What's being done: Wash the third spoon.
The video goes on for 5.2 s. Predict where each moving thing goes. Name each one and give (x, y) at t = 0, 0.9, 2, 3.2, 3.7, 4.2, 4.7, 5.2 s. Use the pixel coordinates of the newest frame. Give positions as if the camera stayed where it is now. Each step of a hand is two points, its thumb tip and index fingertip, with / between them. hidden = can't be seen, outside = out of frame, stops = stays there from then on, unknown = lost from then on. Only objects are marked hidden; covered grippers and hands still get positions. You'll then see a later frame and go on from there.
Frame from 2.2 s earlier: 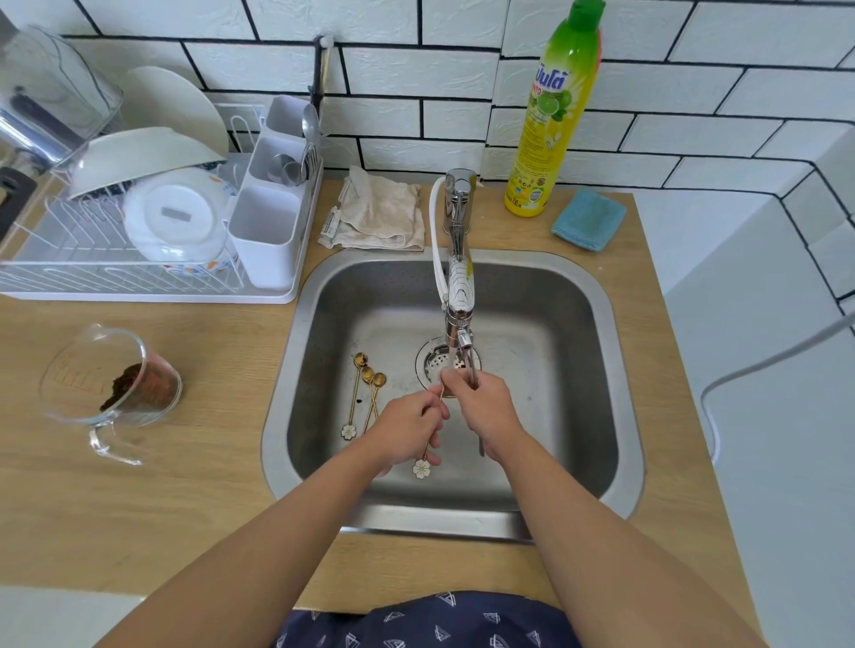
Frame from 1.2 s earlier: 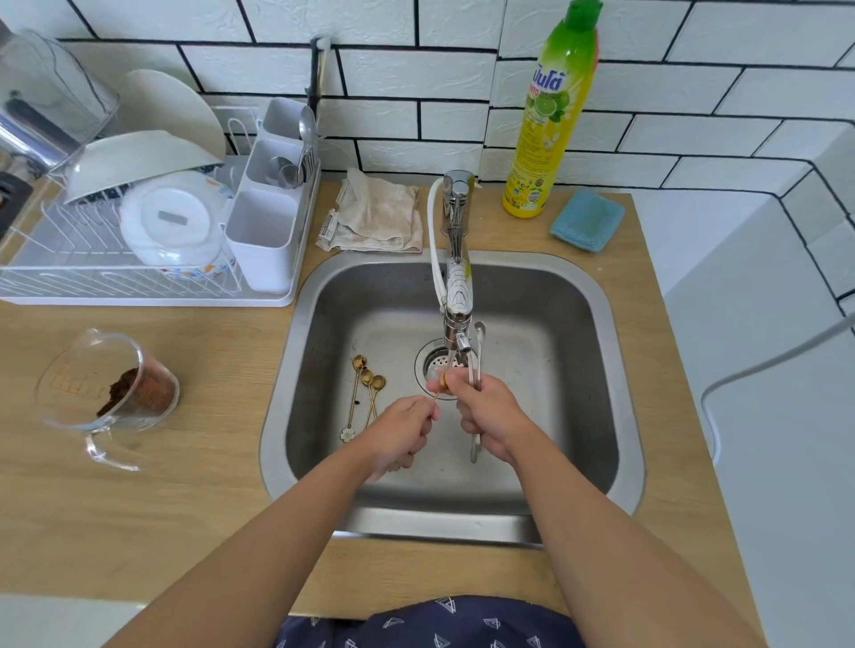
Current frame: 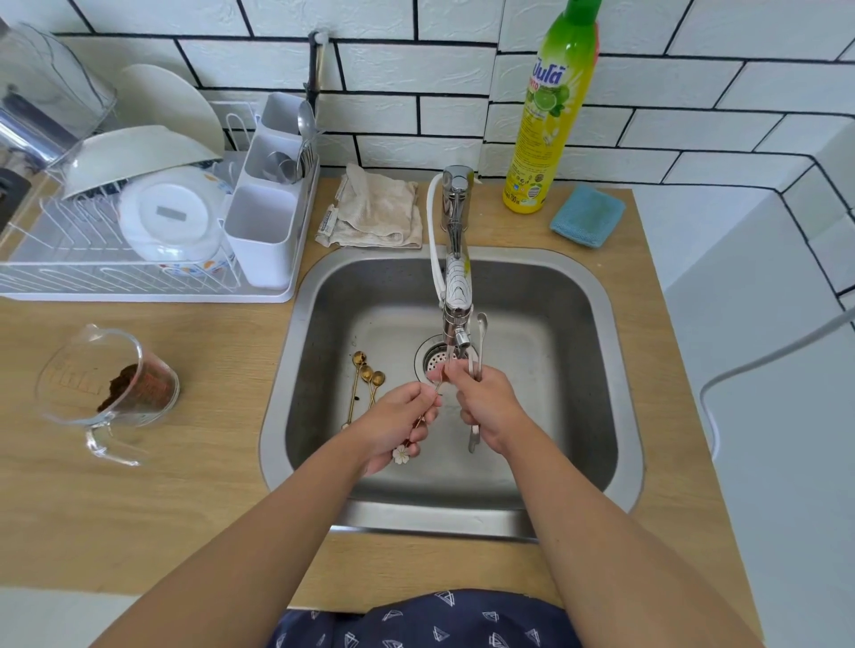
pair of silver spoons: (476, 381) (536, 343) (549, 348) (551, 360) (542, 351) (484, 373) (501, 372) (504, 363)
gold spoon with flower handle: (422, 414) (472, 348) (480, 360) (478, 359) (474, 363) (457, 369) (448, 382) (440, 383)
left hand: (434, 387)/(441, 405) (442, 363)/(451, 373) (452, 360)/(452, 384) (439, 370)/(439, 379) (423, 359)/(447, 366) (436, 377)/(443, 380) (429, 387)/(433, 393) (429, 389)/(431, 393)
right hand: (447, 366)/(435, 374) (504, 327)/(496, 329) (514, 331)/(516, 331) (523, 339)/(518, 343) (507, 325)/(509, 347) (443, 362)/(445, 369) (460, 359)/(468, 357) (459, 348)/(466, 344)

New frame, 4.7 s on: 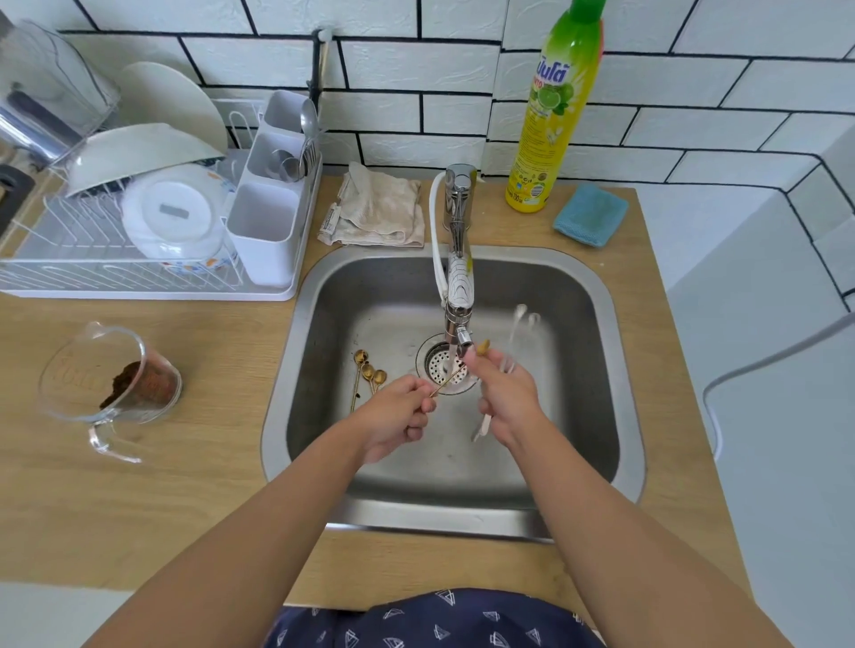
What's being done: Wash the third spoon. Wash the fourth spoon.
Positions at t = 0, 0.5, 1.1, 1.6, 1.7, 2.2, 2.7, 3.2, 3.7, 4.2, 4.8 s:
pair of silver spoons: (502, 371) (505, 362) (503, 380) (475, 387) (477, 385) (493, 365) (519, 359) (514, 374) (511, 378) (503, 384) (487, 384)
gold spoon with flower handle: (449, 381) (441, 382) (443, 394) (422, 405) (432, 410) (481, 335) (519, 362) (519, 358) (516, 363) (502, 370) (481, 374)
gold spoon with flower handle: (371, 390) (371, 390) (371, 390) (371, 390) (371, 390) (371, 390) (371, 390) (372, 404) (412, 407) (433, 415) (438, 417)
left hand: (430, 387)/(434, 392) (430, 388)/(432, 392) (431, 399)/(433, 416) (414, 427)/(413, 436) (424, 425)/(423, 427) (456, 373)/(455, 367) (470, 401)/(450, 405) (367, 410)/(359, 413) (406, 406)/(411, 412) (434, 414)/(437, 418) (436, 415)/(447, 427)
right hand: (461, 358)/(469, 356) (460, 347)/(467, 343) (460, 363)/(472, 359) (442, 363)/(441, 371) (445, 367)/(445, 371) (471, 336)/(457, 347) (502, 348)/(490, 366) (511, 343)/(504, 360) (506, 347)/(501, 364) (474, 360)/(469, 365) (442, 377)/(449, 369)

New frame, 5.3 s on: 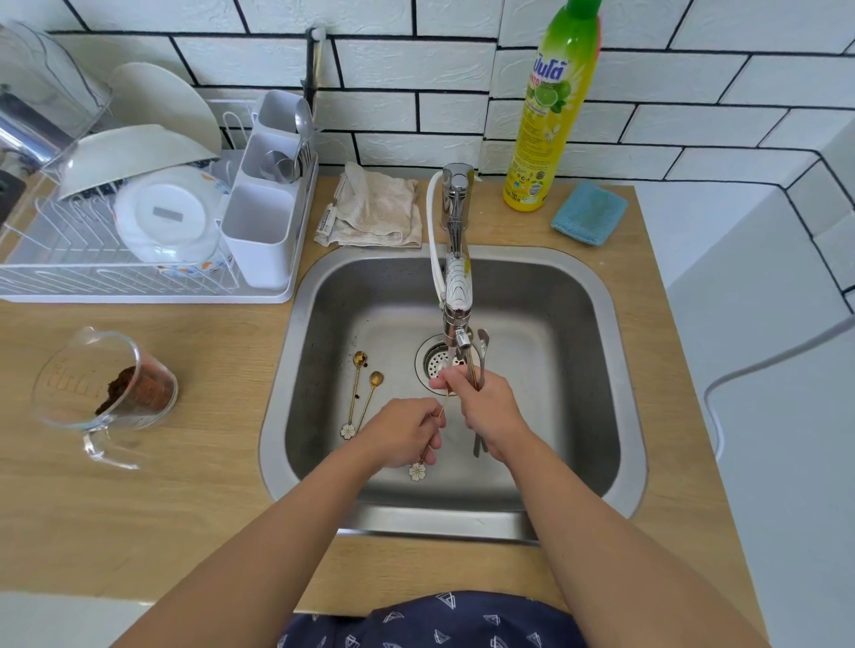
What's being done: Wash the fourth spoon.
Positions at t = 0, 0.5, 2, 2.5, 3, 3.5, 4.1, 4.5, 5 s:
pair of silver spoons: (480, 390) (483, 387) (481, 388) (481, 392) (531, 356) (553, 377) (555, 373) (529, 373) (465, 404)
gold spoon with flower handle: (474, 378) (476, 377) (477, 372) (476, 376) (533, 339) (555, 361) (556, 355) (528, 355) (461, 382)
gold spoon with flower handle: (432, 425) (432, 425) (428, 420) (426, 413) (470, 353) (485, 367) (488, 360) (486, 361) (430, 400)
left hand: (433, 416)/(441, 432) (436, 413)/(446, 426) (438, 391)/(446, 407) (437, 389)/(443, 405) (446, 370)/(451, 376) (447, 380)/(459, 384) (451, 359)/(466, 370) (458, 373)/(463, 387) (424, 417)/(430, 433)
right hand: (447, 373)/(438, 381) (448, 371)/(440, 380) (451, 362)/(445, 375) (445, 374)/(442, 374) (497, 330)/(496, 333) (524, 349)/(522, 352) (525, 338)/(528, 347) (496, 344)/(501, 346) (423, 389)/(426, 386)

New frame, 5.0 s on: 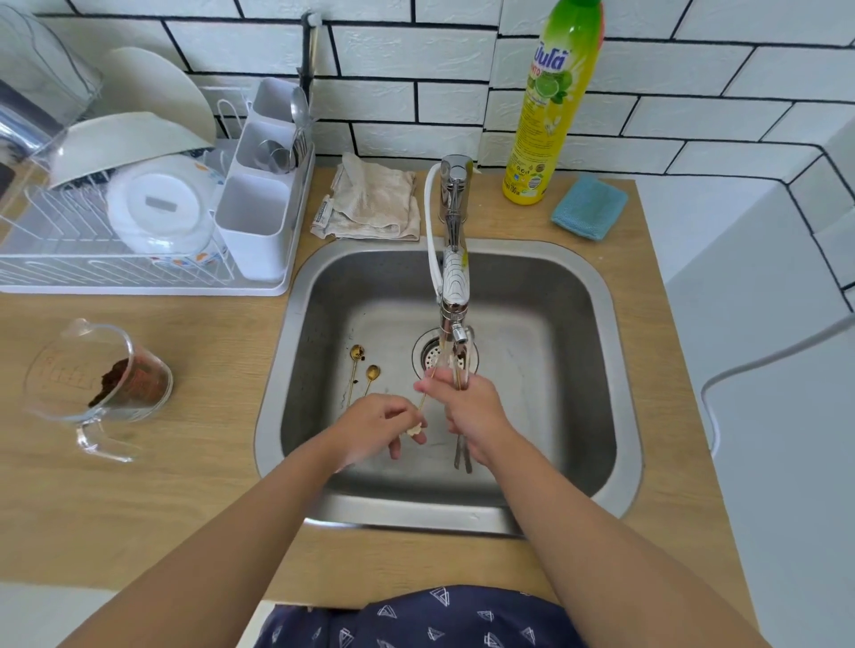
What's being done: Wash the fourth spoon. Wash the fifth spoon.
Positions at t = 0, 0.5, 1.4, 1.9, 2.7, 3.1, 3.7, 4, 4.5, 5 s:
pair of silver spoons: (462, 398) (480, 377) (485, 383) (499, 386) (497, 387) (483, 391) (480, 391) (479, 392) (473, 392) (532, 351)
gold spoon with flower handle: (458, 377) (475, 360) (484, 368) hidden hidden hidden hidden hidden hidden hidden
gold spoon with flower handle: (426, 394) (429, 408) (496, 384) (503, 374) hidden hidden hidden hidden hidden hidden
gold spoon with flower handle: (362, 404) (362, 404) (362, 404) (362, 404) (420, 399) (425, 406) (431, 403) (432, 408) (428, 405) (476, 350)
left hand: (421, 412)/(427, 428) (416, 436)/(413, 453) (462, 394)/(464, 400) (413, 379)/(404, 399) (414, 395)/(422, 394) (424, 400)/(429, 399) (426, 396)/(435, 396) (427, 403)/(438, 408) (424, 399)/(433, 406) (442, 377)/(452, 381)
right hand: (420, 383)/(423, 380) (443, 354)/(442, 359) (468, 344)/(447, 357) (495, 346)/(485, 364) (475, 347)/(467, 353) (441, 364)/(446, 361) (453, 357)/(441, 362) (438, 374)/(442, 369) (442, 364)/(434, 364) (503, 318)/(496, 320)

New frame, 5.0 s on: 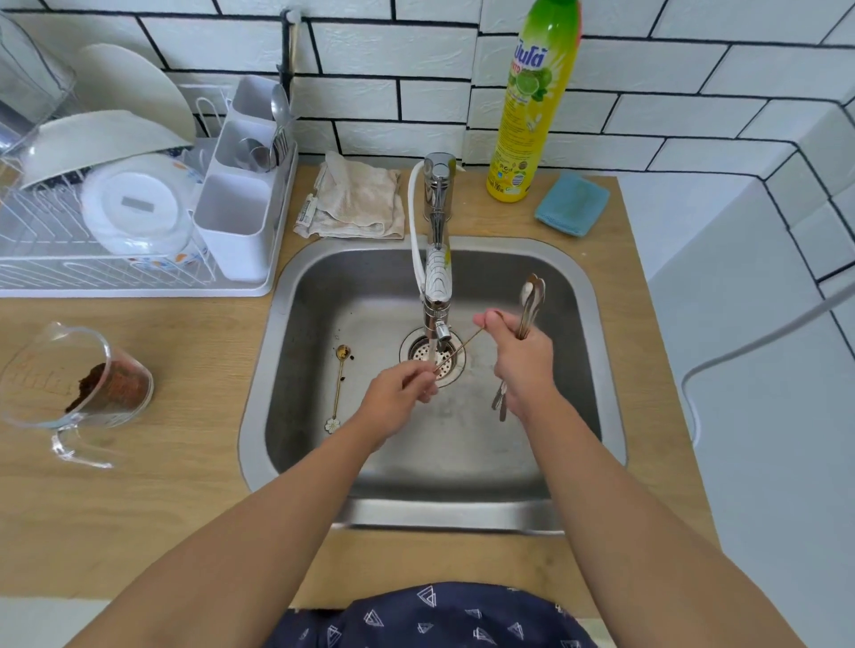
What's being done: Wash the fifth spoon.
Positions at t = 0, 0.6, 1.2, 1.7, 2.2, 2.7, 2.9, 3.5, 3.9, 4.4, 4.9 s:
pair of silver spoons: (517, 347) (524, 375) (533, 368) (463, 395) (470, 392) (458, 397) (464, 399) (469, 383) (464, 390) (461, 394) (483, 390)
gold spoon with flower handle: (461, 347) (461, 360) (474, 355) (424, 388) (413, 391) (394, 396) (400, 399) (426, 372) (422, 394) (435, 375) (489, 374)
left hand: (429, 374)/(438, 378) (423, 351)/(436, 371) (436, 349)/(447, 374) (407, 379)/(413, 386) (394, 401)/(400, 411) (368, 416)/(381, 425) (383, 422)/(388, 421) (401, 393)/(397, 393) (409, 430)/(409, 424) (408, 411)/(411, 410) (442, 388)/(427, 398)
right hand: (488, 315)/(481, 316) (502, 339)/(493, 342) (513, 326)/(510, 345) (424, 366)/(424, 365) (429, 362)/(436, 359) (439, 353)/(419, 370) (435, 358)/(424, 374) (453, 341)/(435, 352) (425, 360)/(433, 353) (426, 358)/(425, 361) (480, 343)/(464, 357)

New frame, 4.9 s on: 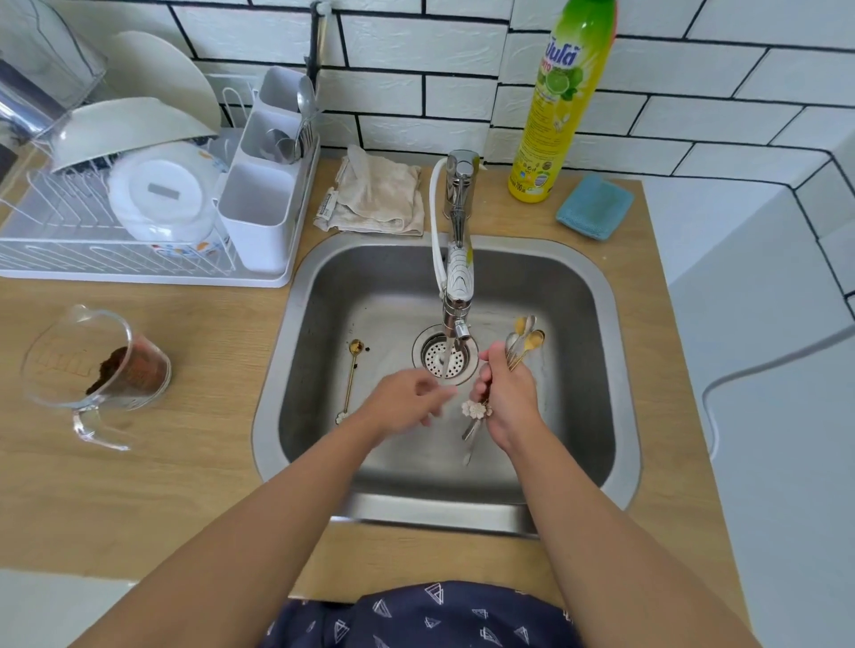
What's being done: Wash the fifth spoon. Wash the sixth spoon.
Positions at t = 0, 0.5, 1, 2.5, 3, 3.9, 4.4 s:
pair of silver spoons: (496, 391) (496, 394) (479, 399) (477, 401) (475, 401) (475, 399) (519, 364)
gold spoon with flower handle: (349, 382) (351, 386) (415, 419) (422, 412) (418, 417) (414, 402) (455, 351)
left hand: (455, 388)/(439, 396) (340, 389)/(344, 385) (407, 419)/(412, 414) (418, 414)/(424, 410) (412, 414)/(419, 413) (418, 401)/(429, 410) (452, 361)/(456, 378)
right hand: (495, 344)/(478, 358) (491, 340)/(477, 347) (460, 356)/(453, 368) (438, 373)/(437, 370) (438, 367)/(429, 364) (447, 359)/(444, 360) (483, 328)/(483, 333)

